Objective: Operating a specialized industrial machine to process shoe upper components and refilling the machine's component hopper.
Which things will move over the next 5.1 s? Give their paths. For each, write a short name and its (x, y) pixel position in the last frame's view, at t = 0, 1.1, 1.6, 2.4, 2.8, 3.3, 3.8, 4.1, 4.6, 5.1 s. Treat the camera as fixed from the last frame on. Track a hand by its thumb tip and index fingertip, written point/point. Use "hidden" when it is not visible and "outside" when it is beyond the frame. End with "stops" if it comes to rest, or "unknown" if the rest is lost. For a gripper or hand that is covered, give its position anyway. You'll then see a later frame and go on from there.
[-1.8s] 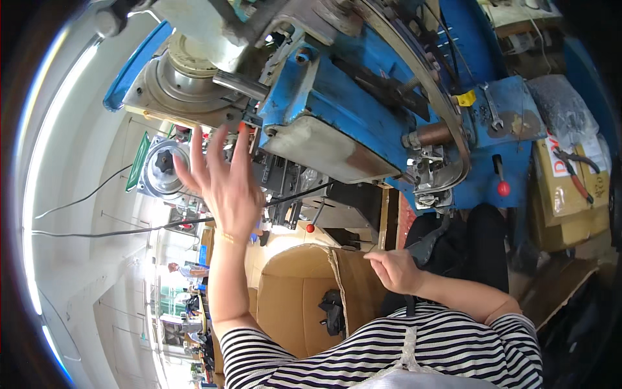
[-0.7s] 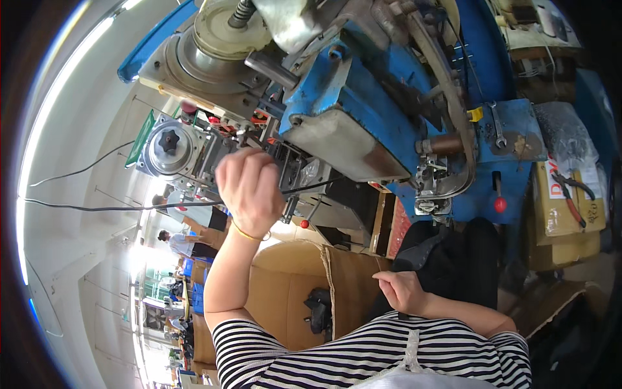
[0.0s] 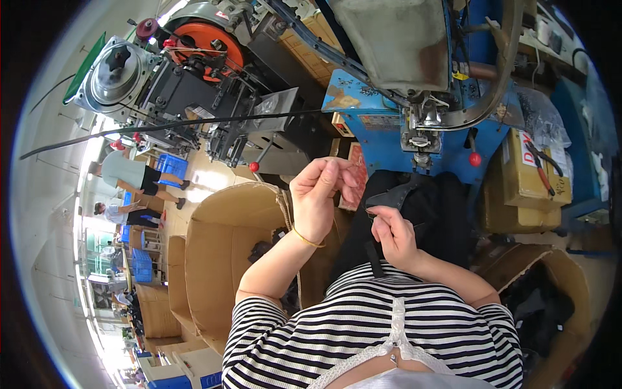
left hand: (331, 162)/(349, 163) (356, 211)/(367, 208) (356, 203)/(364, 190) (354, 183)/(355, 169) (391, 218)/(394, 205) (389, 220)/(392, 213) (387, 223)/(390, 215) stops
right hand: (378, 220)/(372, 210) outside (465, 85)/(459, 47) (337, 90)/(328, 86) (331, 69)/(326, 65) (312, 49)/(311, 41) (287, 15)/(287, 6) (282, 17)/(285, 6) (285, 17)/(287, 5) (282, 12)/(283, 8)

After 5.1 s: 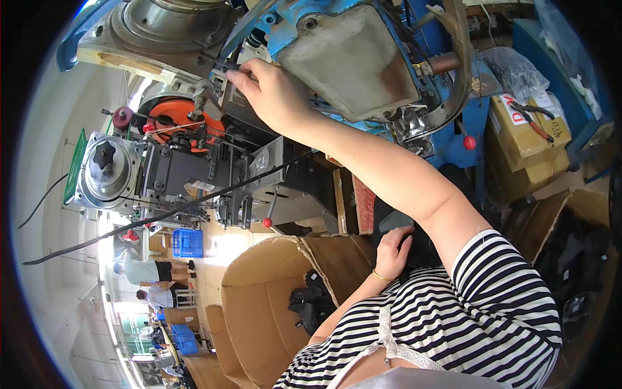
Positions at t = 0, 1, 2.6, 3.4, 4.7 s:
right hand: (240, 74)/(240, 70) (223, 66)/(225, 64) (225, 85)/(230, 85) (226, 91)/(230, 85) (282, 108)/(284, 103)

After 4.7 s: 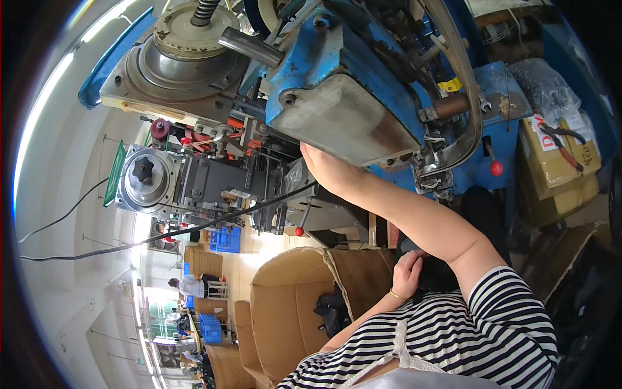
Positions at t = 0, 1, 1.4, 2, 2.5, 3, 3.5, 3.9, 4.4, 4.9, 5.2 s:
right hand: (302, 142)/(303, 136) (311, 143)/(304, 120) (313, 148)/(309, 124) (301, 132)/(292, 111) (264, 122)/(259, 105) (232, 101)/(237, 96) (231, 96)/(232, 91) (238, 94)/(242, 91) (236, 91)/(238, 89) (229, 89)/(232, 85) (254, 107)/(259, 102)

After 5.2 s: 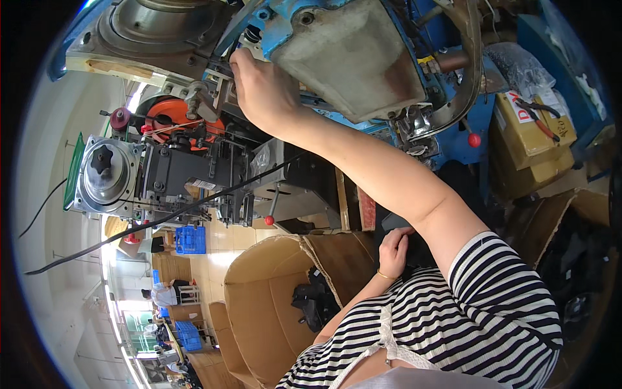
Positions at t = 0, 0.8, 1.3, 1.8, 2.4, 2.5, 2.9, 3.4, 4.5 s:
thin bent metal wire: hidden hidden (404, 200) (356, 210) (321, 216) (348, 206) (383, 236) (403, 226) (365, 213)
left hand: (404, 237)/(409, 230) (405, 234)/(410, 229) (407, 232)/(412, 226) (408, 236)/(412, 230) (405, 234)/(408, 230) (385, 221)/(391, 216) (372, 209)/(381, 203) (393, 203)/(404, 199) (327, 195)/(341, 185)
right hand: (228, 71)/(234, 66) (352, 144)/(352, 133) (471, 210)/(438, 187) outside (392, 245)/(377, 240) (405, 242)/(392, 241) (414, 243)/(404, 244) (414, 240)/(410, 243) (391, 223)/(381, 219)

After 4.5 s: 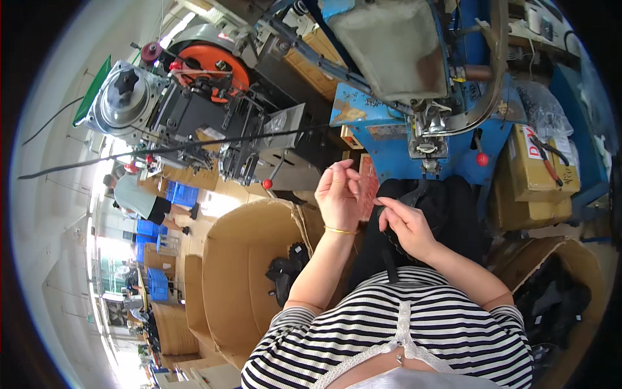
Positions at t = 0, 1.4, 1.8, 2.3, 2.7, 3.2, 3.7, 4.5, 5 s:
left hand: (333, 167)/(348, 161) (399, 225)/(399, 215) (397, 223)/(397, 215) (399, 226)/(399, 217) stops
right hand: (386, 209)/(377, 203) (285, 44)/(284, 39) (263, 38)/(265, 33) (272, 22)/(274, 16) (266, 20)/(267, 16) (259, 17)/(258, 12) (256, 16)/(259, 16) (282, 24)/(284, 22) (263, 29)/(265, 26)

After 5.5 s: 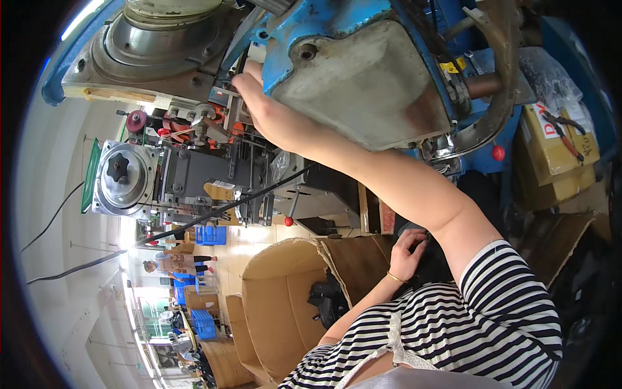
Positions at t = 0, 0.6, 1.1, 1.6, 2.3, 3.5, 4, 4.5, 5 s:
thin bent metal wire: hidden hidden hidden hidden hidden (350, 246) outside hidden hidden
left hand: (423, 243)/(423, 237) (425, 243)/(425, 237) (423, 244)/(424, 238) (425, 248)/(425, 243) (430, 245)/(430, 239) (341, 241)/(363, 228) (436, 245)/(442, 221) (437, 259)/(441, 247) (421, 258)/(421, 249)
right hand: (252, 111)/(244, 86) (329, 130)/(316, 105) (345, 131)/(344, 124) (387, 165)/(388, 157) (298, 8)/outside (429, 278)/(419, 275) (562, 191)/(588, 189) outside (503, 171)/(502, 159)

